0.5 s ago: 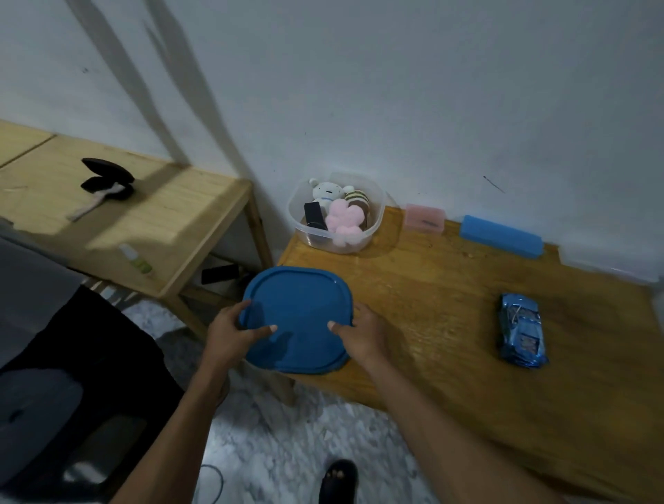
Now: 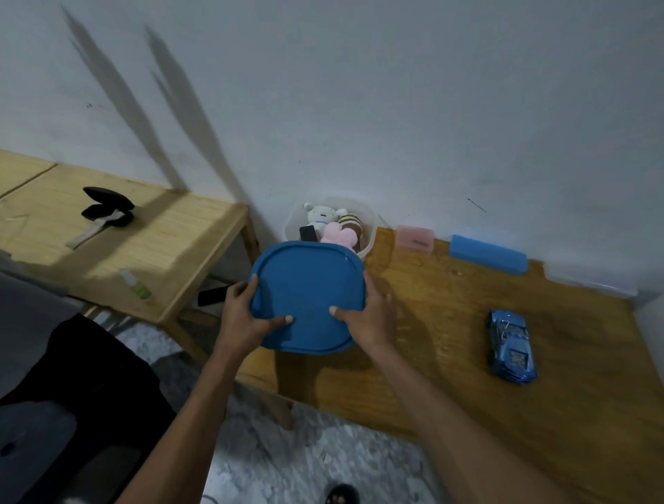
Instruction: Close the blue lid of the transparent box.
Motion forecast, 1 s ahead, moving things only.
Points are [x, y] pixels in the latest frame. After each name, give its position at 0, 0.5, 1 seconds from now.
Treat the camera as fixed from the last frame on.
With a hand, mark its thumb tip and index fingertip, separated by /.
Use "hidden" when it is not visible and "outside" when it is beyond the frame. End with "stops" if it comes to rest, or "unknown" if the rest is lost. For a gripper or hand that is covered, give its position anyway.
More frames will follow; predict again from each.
blue plastic lid: [307, 297] [328, 223] [330, 226]
left hand: [292, 316]/[253, 274] [313, 233]/[285, 201] [317, 233]/[294, 206]
right hand: [332, 308]/[363, 271] [344, 233]/[378, 209] [348, 235]/[377, 216]

